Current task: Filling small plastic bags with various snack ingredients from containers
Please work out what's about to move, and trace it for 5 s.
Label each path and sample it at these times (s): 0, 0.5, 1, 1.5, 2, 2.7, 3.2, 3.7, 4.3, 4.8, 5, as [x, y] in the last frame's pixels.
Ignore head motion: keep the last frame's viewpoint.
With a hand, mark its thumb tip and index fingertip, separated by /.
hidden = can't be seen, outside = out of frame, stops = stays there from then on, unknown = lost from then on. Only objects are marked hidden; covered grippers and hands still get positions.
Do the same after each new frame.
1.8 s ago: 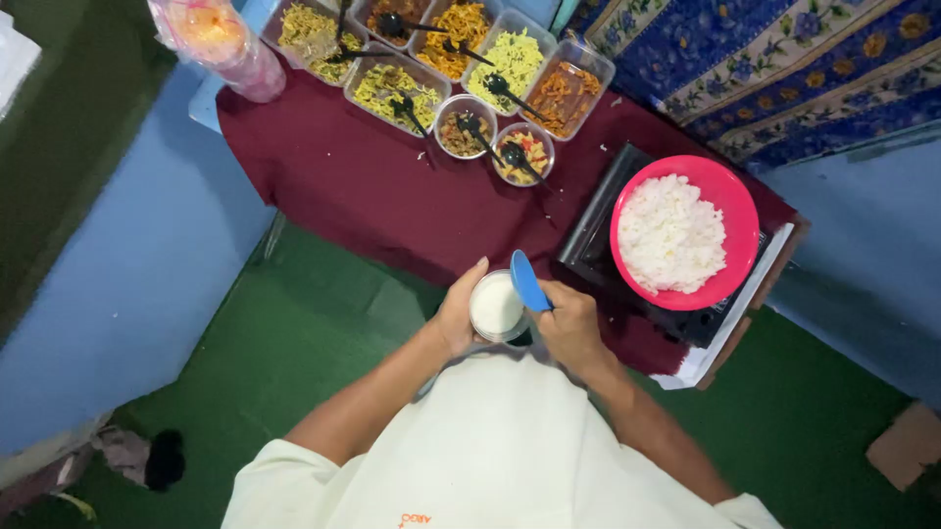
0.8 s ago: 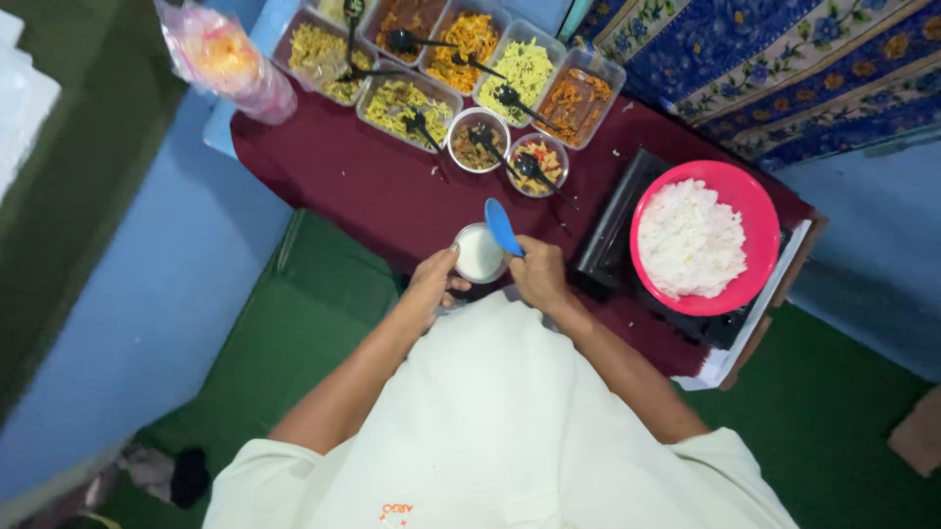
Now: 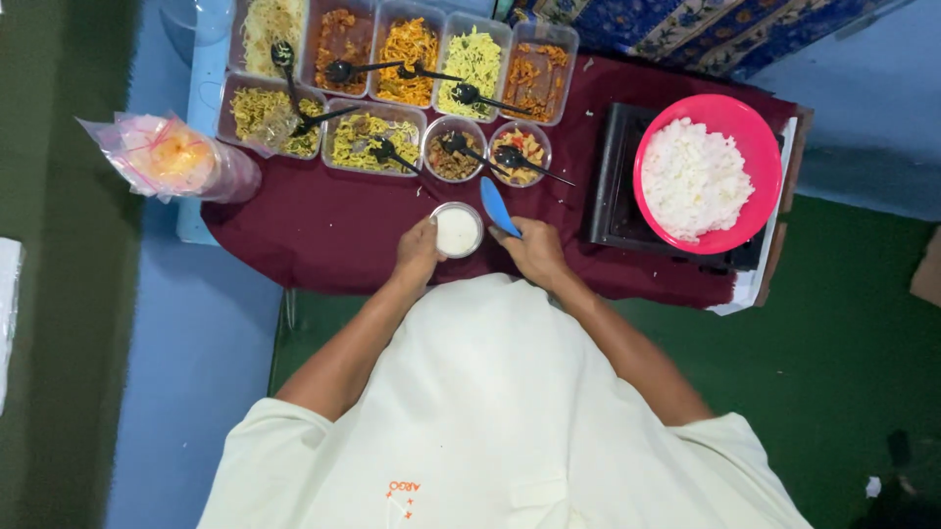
blue rice paddle: [498, 210] [546, 235] [686, 196] [715, 185] [733, 179] [728, 192] stops
left hand: [432, 222]/[434, 216] [434, 218]/[434, 218] [432, 232]/[433, 224] [423, 251]/[425, 252] [392, 273]/[398, 285] [401, 276]/[401, 279] [379, 271]/[383, 271] [140, 180]/[120, 176] [144, 171]/[138, 166] [142, 168]/[139, 164] [150, 173]/[141, 168]
right hand: [496, 234]/[501, 234] [540, 262]/[544, 241] [695, 233]/[710, 211] [734, 215]/[747, 210] [743, 223]/[744, 216] [652, 222]/[648, 235] [554, 284]/[557, 278] [444, 244]/[448, 233] [401, 242]/[409, 235] [390, 216]/[397, 209] [328, 187]/[334, 177]

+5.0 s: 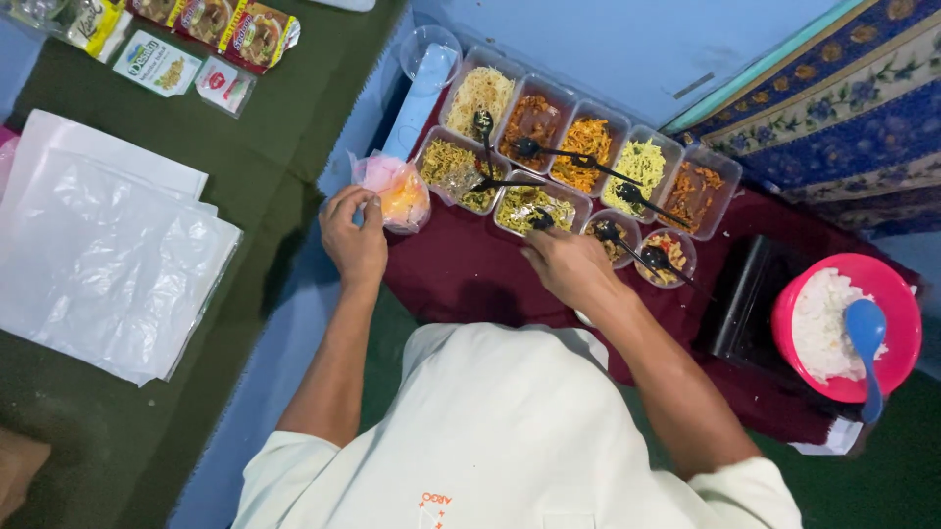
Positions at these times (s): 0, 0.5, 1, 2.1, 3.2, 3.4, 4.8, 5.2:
small clear plastic bag: hidden hidden hidden [408, 175] [522, 250] [535, 262] [588, 279] [613, 278]
left hand: [377, 203]/[372, 198] [375, 212]/[370, 206] [373, 207]/[368, 201] [373, 202]/[370, 200] [497, 250]/[496, 244] [511, 263]/[510, 257] [562, 279]/[557, 267] [580, 290]/[571, 272]
right hand: [527, 254]/[531, 246] [428, 177]/[425, 175] [405, 171]/[399, 185] [412, 148]/[405, 147] [542, 236]/[543, 230] [556, 250]/[559, 245] [612, 278]/[612, 275] [620, 286]/[624, 289]

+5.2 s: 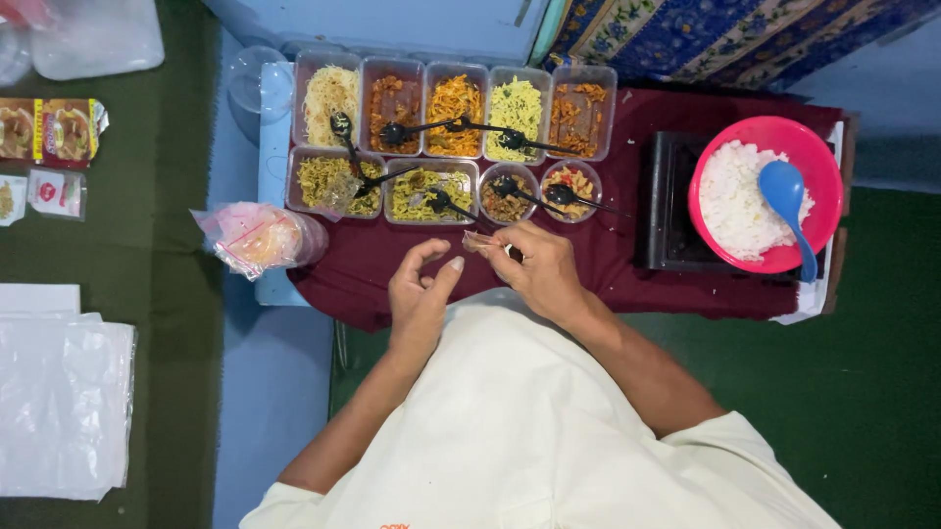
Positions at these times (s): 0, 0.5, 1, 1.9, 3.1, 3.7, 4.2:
left hand: [460, 263]/[448, 248] [466, 256]/[468, 258] [471, 257]/[474, 256] [478, 251]/[481, 250] [507, 250]/[489, 207] [504, 247]/[483, 208] [503, 241]/[496, 225]
right hand: [488, 248]/[492, 249] [484, 253]/[488, 250] [481, 253]/[483, 251] [490, 251]/[489, 248] [497, 230]/[496, 229] stops

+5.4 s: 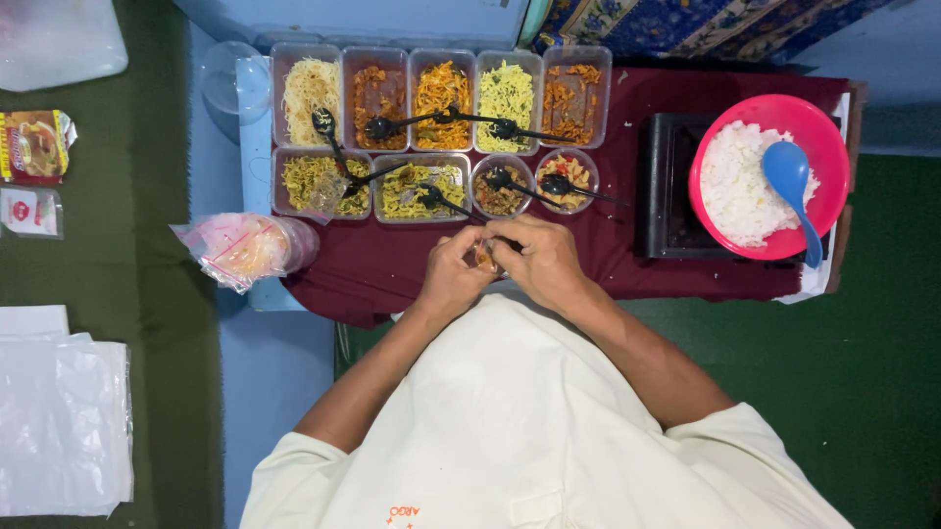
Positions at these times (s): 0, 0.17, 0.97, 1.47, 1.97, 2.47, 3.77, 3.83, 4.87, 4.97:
small clear plastic bag: [482, 257] [484, 255] [472, 253] [473, 253] [466, 252] [434, 253] [432, 264] stops
black plastic fork: [570, 188] [570, 188] [570, 188] [570, 188] [570, 188] [570, 188] [595, 180] [594, 180] [584, 197] [584, 196]
left hand: [501, 267]/[492, 240] [505, 270]/[497, 239] [495, 256]/[484, 235] [497, 260]/[489, 248] [488, 265]/[479, 242] [467, 254]/[451, 246] [459, 261]/[447, 261] [458, 261]/[446, 261] [455, 268]/[444, 269] [456, 268]/[446, 270]
right hand: [495, 242]/[483, 231] [495, 239]/[483, 229] [483, 267]/[480, 221] [473, 264]/[472, 228] [475, 269]/[473, 230] [558, 233]/[563, 237] [612, 183]/[607, 176] [609, 183]/[604, 176] [613, 191]/[602, 192] [618, 192]/[605, 192]

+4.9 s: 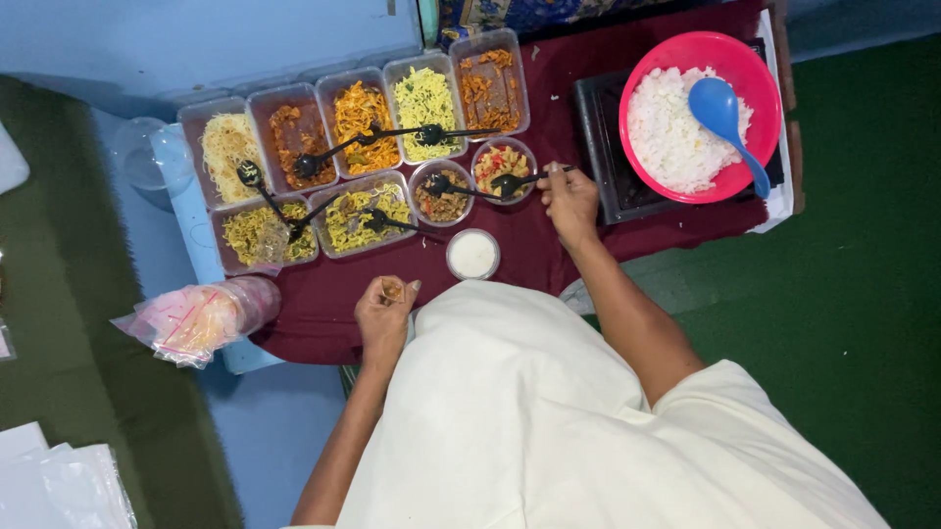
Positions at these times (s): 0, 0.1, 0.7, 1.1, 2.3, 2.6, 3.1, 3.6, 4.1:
small clear plastic bag: [391, 292] [392, 291] [391, 292] [392, 292] [429, 253] stops
black plastic fork: [523, 181] [524, 180] [522, 187] [526, 181] [457, 228] [452, 232] [432, 252] [432, 253] [427, 263]
left hand: [416, 283]/[405, 287] [418, 283]/[407, 287] [417, 283]/[407, 288] [418, 282]/[407, 286] [452, 253]/[436, 241] [451, 255]/[437, 246] stops
right hand: [553, 167]/[543, 170] [558, 166]/[546, 170] [557, 170]/[550, 178] [563, 167]/[554, 174] [495, 195]/[487, 204] [483, 212]/[474, 215] [449, 251]/[438, 248] [469, 253]/[457, 247] [459, 258]/[448, 254]

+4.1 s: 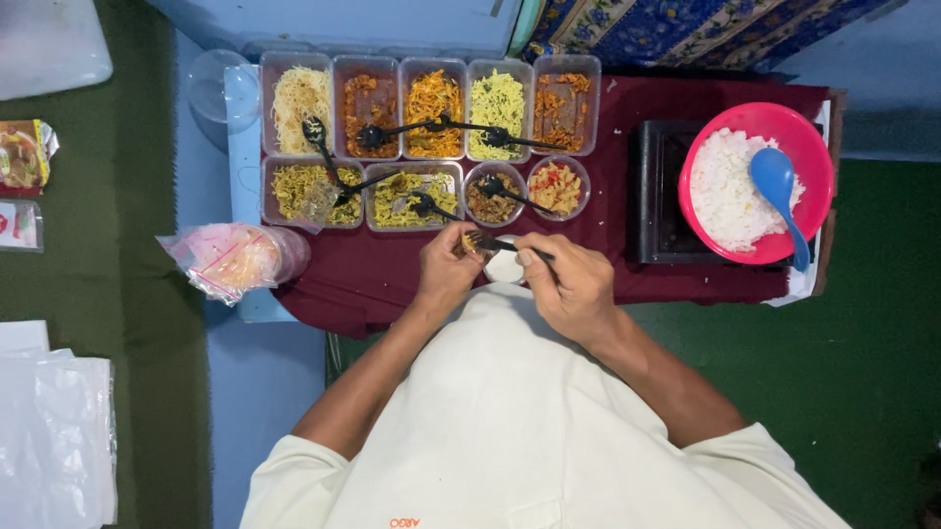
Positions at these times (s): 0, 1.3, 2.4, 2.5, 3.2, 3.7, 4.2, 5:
small clear plastic bag: [469, 245] [455, 245] [455, 251] [453, 253] [440, 260] [426, 270] [459, 285] [514, 272]
black plastic fork: [504, 247] [595, 196] [582, 200] [581, 198] [571, 206] [574, 207] [586, 202] [574, 257]
left hand: [485, 250]/[478, 234] [481, 244]/[467, 237] [481, 250]/[470, 247] [479, 249]/[468, 247] [466, 258]/[454, 255] [453, 270]/[441, 266] [484, 283]/[472, 282] [528, 274]/[522, 266]
right hand: [528, 251]/[517, 245] [613, 196]/[608, 191] [602, 192]/[592, 192] [609, 193]/[596, 192] [610, 203]/[600, 205] [613, 211]/[604, 213] [630, 201]/[619, 204] [625, 236]/[610, 242]

